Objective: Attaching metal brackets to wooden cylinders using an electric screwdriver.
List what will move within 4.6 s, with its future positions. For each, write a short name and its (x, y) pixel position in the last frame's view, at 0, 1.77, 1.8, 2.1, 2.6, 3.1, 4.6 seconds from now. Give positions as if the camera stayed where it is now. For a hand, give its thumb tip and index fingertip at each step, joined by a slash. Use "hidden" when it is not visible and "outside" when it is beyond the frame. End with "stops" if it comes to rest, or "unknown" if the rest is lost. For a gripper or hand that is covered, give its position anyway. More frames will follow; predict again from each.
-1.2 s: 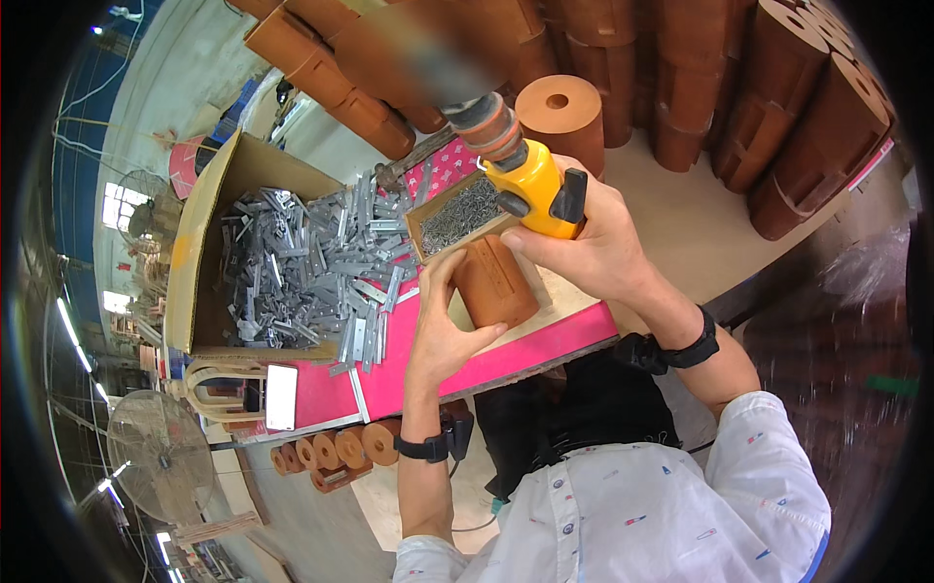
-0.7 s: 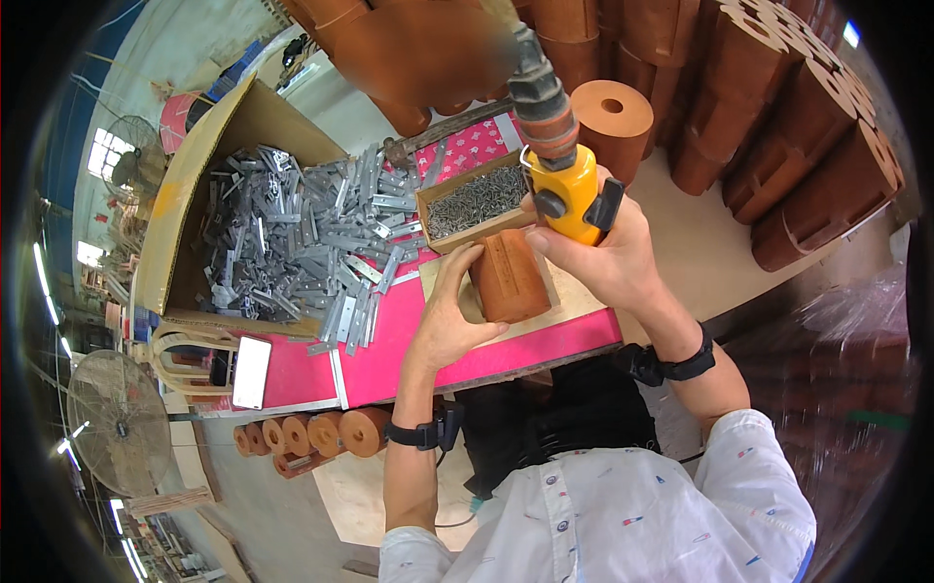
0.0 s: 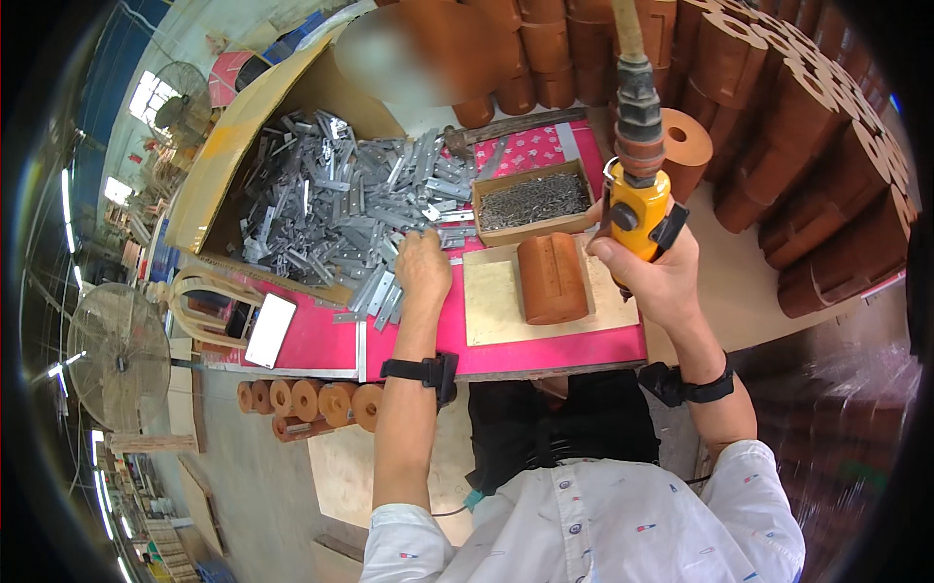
yellow electric screwdriver: (639, 211) (636, 211) (635, 211) (636, 210) (631, 205) (638, 196) (548, 119)
flat metal bracket: hidden (538, 235) (538, 235) (546, 242) (549, 265) stops
left hand: (436, 251)/(433, 243) (533, 214)/(533, 201) (533, 215)/(533, 201) (547, 234)/(548, 213) (552, 256)/(555, 227) (530, 219)/(529, 212) (544, 271)/(539, 240)
right hand: (595, 244)/(609, 195) (590, 245)/(603, 201) (589, 246)/(602, 201) (587, 245)/(603, 200) (584, 240)/(599, 193) (588, 231)/(606, 185) (489, 160)/(514, 127)

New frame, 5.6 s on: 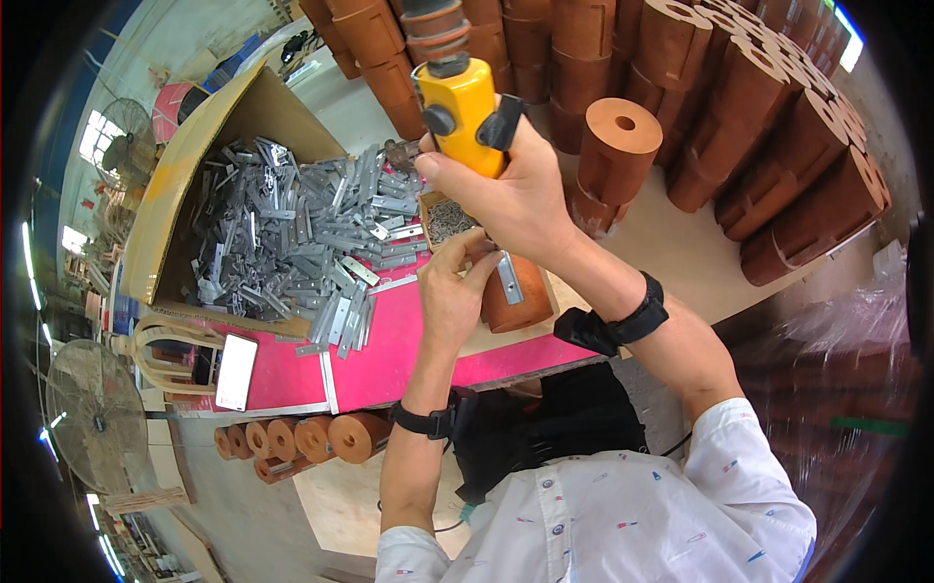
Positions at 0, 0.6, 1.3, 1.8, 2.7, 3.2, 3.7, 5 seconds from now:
yellow electric screwdriver: (463, 117) (455, 135) (458, 149) (463, 155) (498, 136) (568, 148) (566, 153) (480, 154)
left hand: (497, 256)/(492, 233) (495, 257)/(487, 243) (525, 319)/(487, 242) (535, 335)/(478, 241) (499, 281)/(472, 225) (472, 227)/(471, 223) (473, 229)/(470, 223) (506, 298)/(495, 264)
right hand: (419, 170)/(446, 122) (420, 185)/(447, 122) (423, 193)/(449, 123) (423, 204)/(449, 125) (455, 181)/(470, 128) (517, 189)/(531, 147) (519, 193)/(533, 148) (434, 218)/(454, 166)

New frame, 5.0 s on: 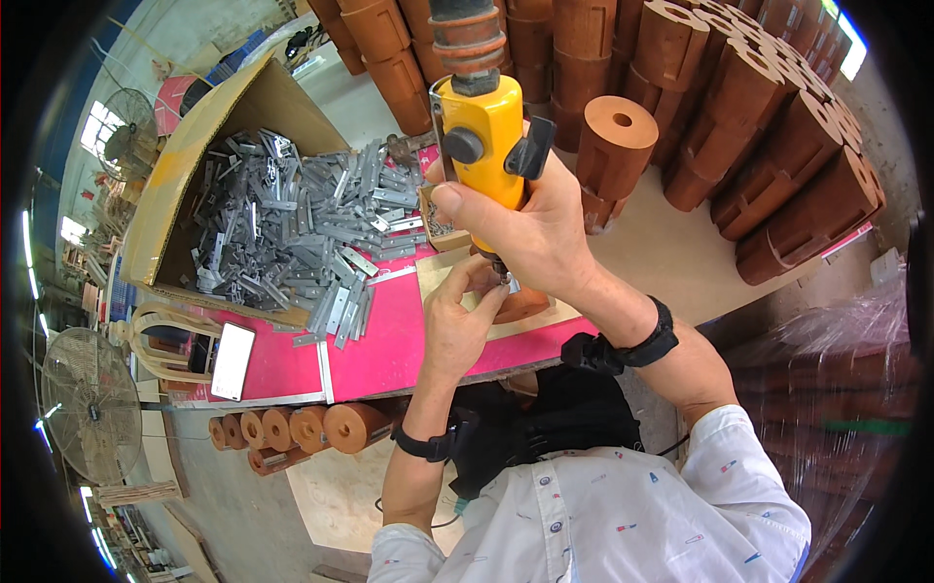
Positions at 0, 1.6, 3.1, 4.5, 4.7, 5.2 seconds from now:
yellow electric screwdriver: (482, 143) (473, 154) (481, 173) (604, 195) (600, 193) (612, 194)
brown wooden cylinder: (517, 296) (517, 296) (500, 282) (543, 272) (543, 262) (489, 286)
flat metal bracket: (511, 281) (511, 281) hidden hidden (568, 242) (481, 279)
left hand: (503, 290)/(493, 256) (501, 283)/(495, 264) (544, 322)/(499, 243) (528, 315)/(523, 251) (510, 314)/(507, 235) (530, 323)/(492, 242)
right hand: (436, 203)/(457, 155) (434, 207)/(453, 147) (437, 227)/(464, 146) (567, 232)/(586, 165) (567, 233)/(586, 165) (570, 223)/(570, 188)

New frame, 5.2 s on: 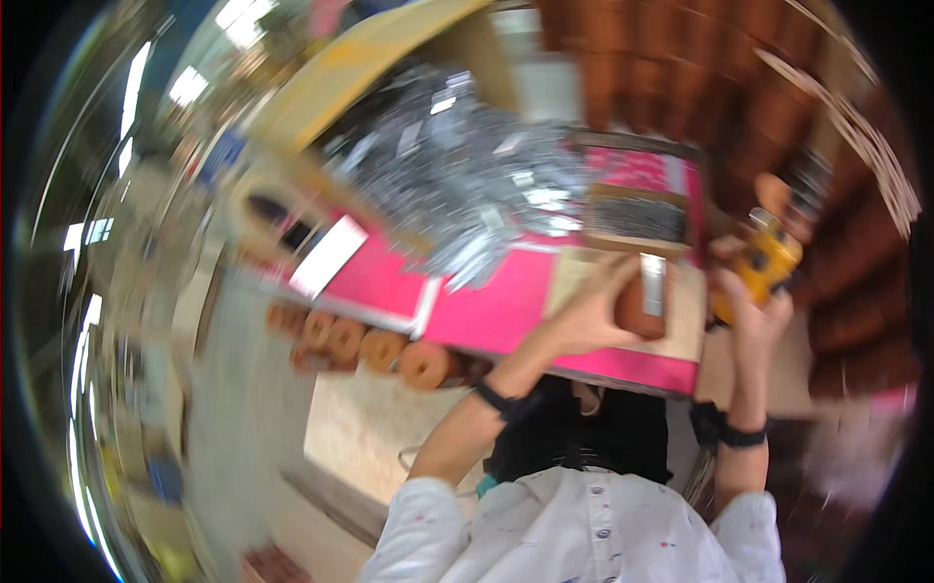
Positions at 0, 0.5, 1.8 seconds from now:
yellow electric screwdriver: (762, 265) (775, 275) (768, 284)
brown wooden cylinder: (642, 296) (328, 389) (305, 353)
flat metal bracket: (652, 286) hidden (322, 362)
left hand: (638, 345)/(638, 257) (311, 424)/(308, 366) (263, 349)/(281, 352)
right hand: (721, 273)/(731, 243) (755, 271)/(769, 229) (751, 275)/(766, 237)

